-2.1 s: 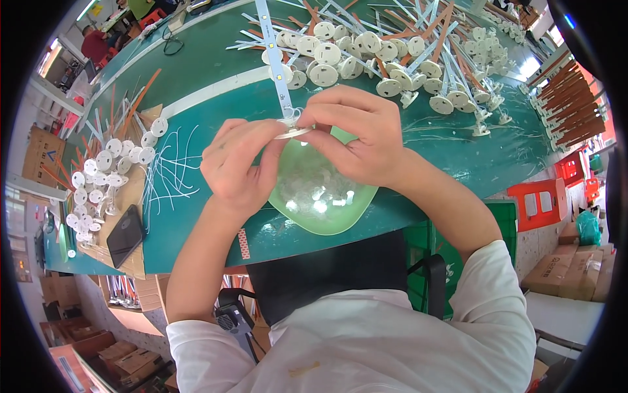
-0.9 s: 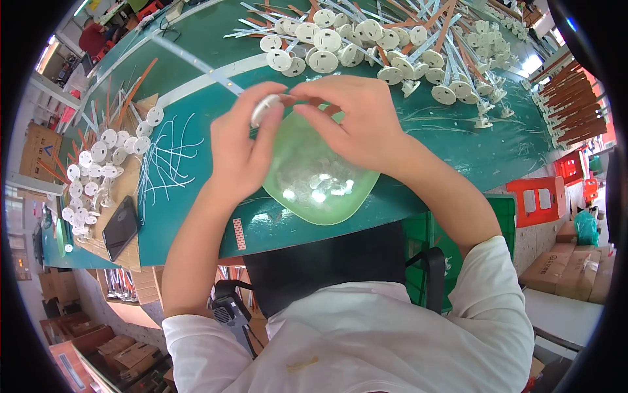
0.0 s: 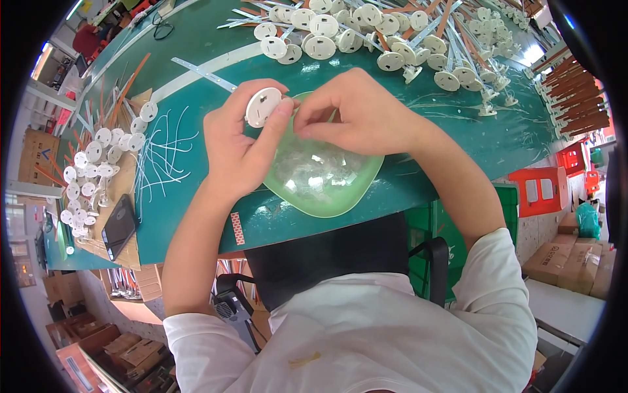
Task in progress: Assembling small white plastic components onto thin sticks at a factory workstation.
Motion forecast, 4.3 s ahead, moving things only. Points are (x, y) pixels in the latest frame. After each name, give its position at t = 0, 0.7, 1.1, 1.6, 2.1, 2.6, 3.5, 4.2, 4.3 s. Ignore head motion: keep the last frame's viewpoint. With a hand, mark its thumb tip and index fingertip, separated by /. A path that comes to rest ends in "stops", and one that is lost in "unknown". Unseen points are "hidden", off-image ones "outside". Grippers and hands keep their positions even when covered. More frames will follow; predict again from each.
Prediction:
LED strip with round white base: (262, 106) (253, 107) (247, 118) (237, 118) (229, 115) (233, 107) (269, 102) hidden hidden
left hand: (291, 106)/(286, 93) (287, 107)/(279, 94) (291, 112)/(275, 98) (282, 110)/(264, 94) (276, 105)/(256, 87) (278, 105)/(261, 81) (283, 119)/(277, 68) (78, 102)/(79, 103) (76, 112)/(77, 112)
right hand: (315, 136)/(307, 131) (305, 108)/(301, 99) (299, 96)/(293, 92) (296, 97)/(288, 89) (296, 98)/(296, 92) (306, 97)/(303, 90) (300, 114)/(298, 108) (303, 104)/(299, 89) (304, 108)/(300, 94)

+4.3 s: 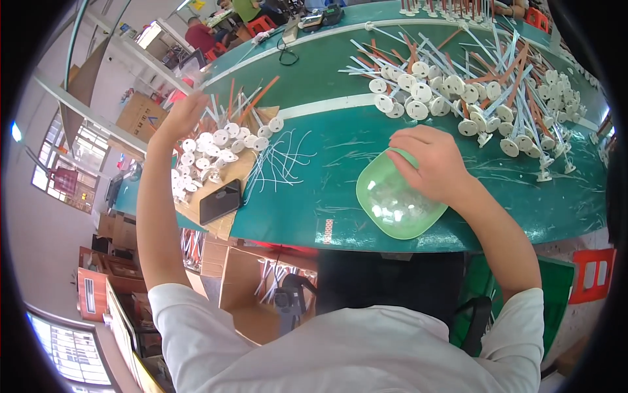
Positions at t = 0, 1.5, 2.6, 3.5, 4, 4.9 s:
LED strip with round white base: hidden hidden (394, 147) (380, 144) (380, 141) (376, 131)
left hand: (209, 101)/(208, 101) (419, 66)/(425, 62) (393, 154)/(393, 141) (397, 147)/(398, 125) (396, 144)/(394, 132) (380, 141)/(387, 106)
right hand: (398, 155)/(397, 144) (391, 169)/(396, 167) (403, 151)/(401, 139) (399, 146)/(391, 133) (406, 174)/(398, 164) (400, 147)/(399, 140)

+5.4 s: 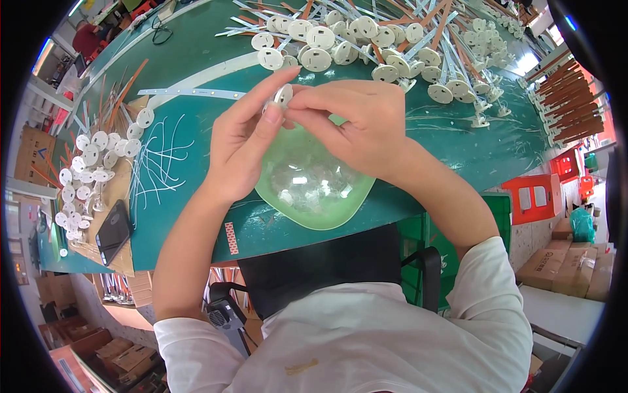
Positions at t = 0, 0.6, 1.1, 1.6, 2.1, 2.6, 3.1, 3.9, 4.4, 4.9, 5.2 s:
LED strip with round white base: (281, 97) (278, 97) (278, 100) (263, 93) (265, 93) (262, 94) (273, 97) (270, 98) (276, 105) (272, 106) (261, 94)
left hand: (281, 104)/(296, 69) (268, 95)/(296, 69) (265, 94)/(294, 68) (246, 81)/(277, 61) (250, 82)/(278, 59) (246, 81)/(278, 60) (268, 103)/(285, 66) (273, 107)/(280, 65) (292, 120)/(296, 78) (286, 124)/(288, 79) (266, 106)/(272, 66)
right hand: (298, 115)/(296, 105) (292, 130)/(285, 123) (295, 113)/(298, 106) (295, 118)/(294, 105) (293, 127)/(296, 120) (298, 135)/(295, 122) (298, 117)/(291, 105) (299, 114)/(290, 103) (311, 124)/(305, 116) (304, 131)/(297, 120) (285, 121)/(284, 111)

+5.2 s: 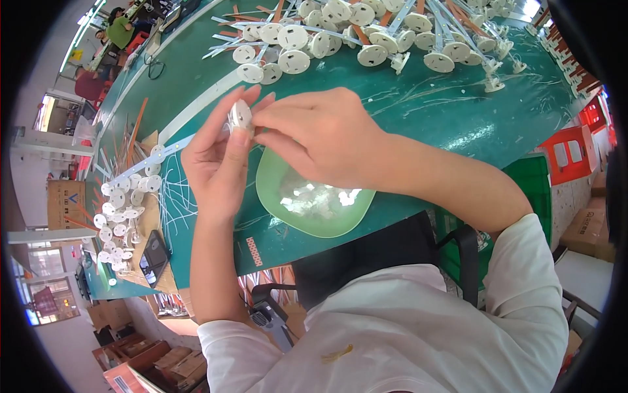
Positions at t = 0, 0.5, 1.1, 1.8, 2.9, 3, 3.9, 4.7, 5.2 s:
LED strip with round white base: (250, 73) (250, 73) (250, 73) (250, 73) (249, 72) (253, 76) (252, 113) (268, 141) (267, 147)
left hand: (249, 130)/(245, 87) (267, 130)/(263, 89) (89, 183)/(77, 159) (205, 162)/(174, 114) (256, 76)/(242, 52) (264, 82)/(252, 62) (278, 120)/(270, 82) (286, 145)/(273, 99) (286, 142)/(285, 109)
right hand: (271, 139)/(265, 131) (281, 131)/(274, 123) (283, 111)/(283, 100) (289, 120)/(293, 113) (281, 139)/(283, 134) (281, 135)/(282, 129) (284, 131)/(279, 127) (286, 140)/(269, 125) (284, 139)/(265, 132)

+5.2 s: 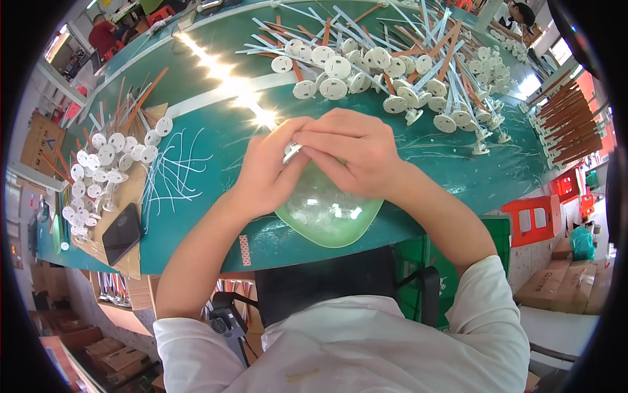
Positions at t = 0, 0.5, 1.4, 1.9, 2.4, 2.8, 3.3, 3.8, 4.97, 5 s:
LED strip with round white base: (291, 151) (273, 127) (294, 115) (310, 120) (303, 121) stops
left hand: (308, 153)/(319, 123) (295, 124)/(293, 115) (296, 122)/(295, 106) (319, 143)/(320, 91) (312, 139)/(307, 91) (315, 142)/(304, 91) (310, 141)/(304, 100) (309, 139)/(302, 98) (300, 138)/(304, 101) (301, 138)/(305, 101)
right hand: (313, 148)/(304, 136) (319, 156)/(312, 143) (317, 156)/(310, 148) (330, 121)/(328, 115) (320, 129)/(319, 120) (319, 131)/(317, 122) (322, 128)/(321, 125) (318, 125)/(318, 123) (316, 136)/(313, 131) (316, 136)/(313, 131)

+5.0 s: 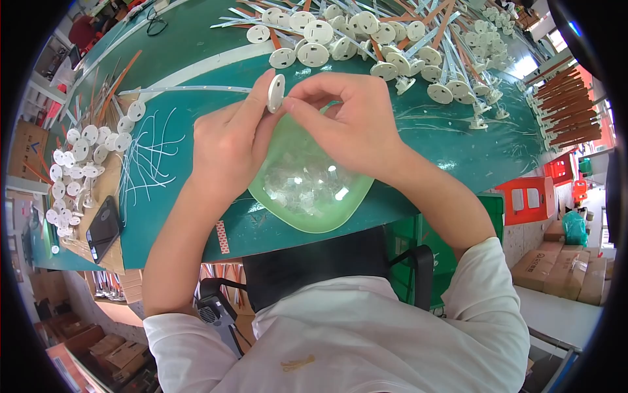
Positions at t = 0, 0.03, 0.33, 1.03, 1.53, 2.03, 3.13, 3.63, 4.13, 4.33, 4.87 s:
LED strip with round white base: (276, 93) (276, 93) (278, 99) (118, 42) hidden hidden hidden hidden hidden hidden hidden
LED strip with round white base: (258, 34) (258, 34) (258, 34) (258, 34) (258, 34) (258, 34) (275, 96) (261, 123) (261, 128) (259, 121) (249, 123)
left hand: (276, 111)/(278, 69) (277, 111)/(279, 69) (275, 119)/(285, 76) (116, 56)/(122, 29) (52, 161)/(53, 153) (177, 77)/(173, 71) (266, 105)/(253, 52) (283, 144)/(287, 86) (276, 138)/(289, 96) (272, 128)/(284, 93) (267, 125)/(272, 109)
right hand: (293, 108)/(290, 103) (293, 108)/(290, 102) (292, 110)/(291, 107) (315, 73)/(312, 68) (293, 107)/(290, 103) (287, 114)/(284, 109) (292, 94)/(281, 61) (276, 128)/(272, 105) (283, 128)/(278, 113) (277, 126)/(274, 111) (303, 169)/(298, 164)

